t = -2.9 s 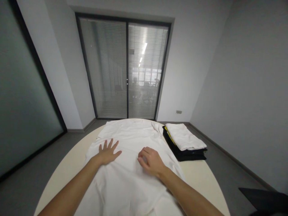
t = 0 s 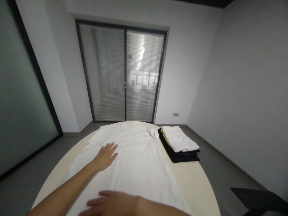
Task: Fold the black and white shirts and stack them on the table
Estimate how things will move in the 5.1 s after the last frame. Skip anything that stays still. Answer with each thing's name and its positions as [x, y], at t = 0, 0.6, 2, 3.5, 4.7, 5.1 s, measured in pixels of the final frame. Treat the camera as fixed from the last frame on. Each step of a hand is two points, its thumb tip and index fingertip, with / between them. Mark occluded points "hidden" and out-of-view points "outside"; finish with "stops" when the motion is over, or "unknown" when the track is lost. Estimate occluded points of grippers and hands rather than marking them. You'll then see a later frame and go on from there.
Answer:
left hand: [116, 153]/[116, 146] [120, 152]/[114, 149] [124, 152]/[123, 145] [124, 152]/[123, 145] [124, 152]/[122, 145] [126, 153]/[124, 144]

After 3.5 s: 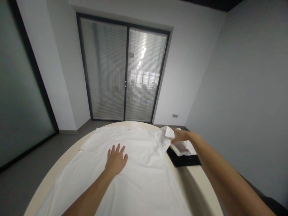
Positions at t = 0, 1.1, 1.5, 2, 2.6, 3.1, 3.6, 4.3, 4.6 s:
white T-shirt: [123, 174] [123, 175] [123, 175] [119, 175] [119, 172] [119, 173] [118, 175] [116, 173] [116, 172]
left hand: [125, 155]/[124, 147] [125, 155]/[124, 147] [127, 156]/[125, 147] [129, 154]/[127, 145] [164, 163]/[163, 151] [136, 155]/[133, 147] [134, 155]/[133, 147] [138, 159]/[135, 148] [139, 157]/[136, 146]
right hand: [172, 135]/[173, 132] [162, 123]/[166, 127] [159, 126]/[162, 130] [168, 129]/[169, 131] [165, 127]/[165, 129] [149, 127]/[150, 125] [140, 148]/[143, 142] [142, 140]/[147, 136] [142, 140]/[147, 136]

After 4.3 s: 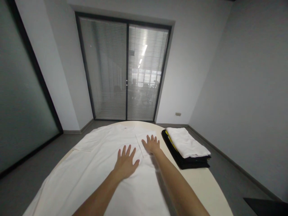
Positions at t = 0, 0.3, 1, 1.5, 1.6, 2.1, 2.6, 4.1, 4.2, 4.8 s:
white T-shirt: [115, 175] [115, 174] [117, 178] [118, 179] [117, 179] [117, 180] [116, 180] [128, 178] [128, 176] [127, 171]
left hand: [138, 161]/[135, 149] [139, 158]/[136, 147] [142, 161]/[139, 151] [138, 162]/[136, 151] [135, 158]/[135, 150] [133, 154]/[132, 147] [129, 156]/[130, 152] [126, 157]/[126, 147] [125, 155]/[125, 146] [124, 154]/[123, 144]
right hand: [143, 140]/[148, 135] [143, 140]/[148, 135] [144, 140]/[146, 137] [159, 143]/[162, 143] [159, 144]/[162, 144] [147, 140]/[146, 134] [133, 156]/[135, 149] [161, 189]/[154, 156] [161, 188]/[155, 156] [160, 174]/[156, 152]

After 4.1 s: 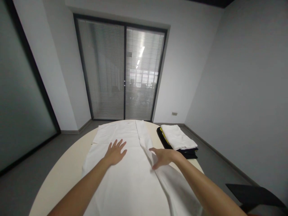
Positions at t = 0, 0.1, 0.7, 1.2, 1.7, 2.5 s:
right hand: [156, 171]/[150, 148] [155, 172]/[151, 148] [155, 162]/[152, 146] [156, 168]/[146, 149] [140, 179]/[146, 168] [139, 179]/[141, 178]

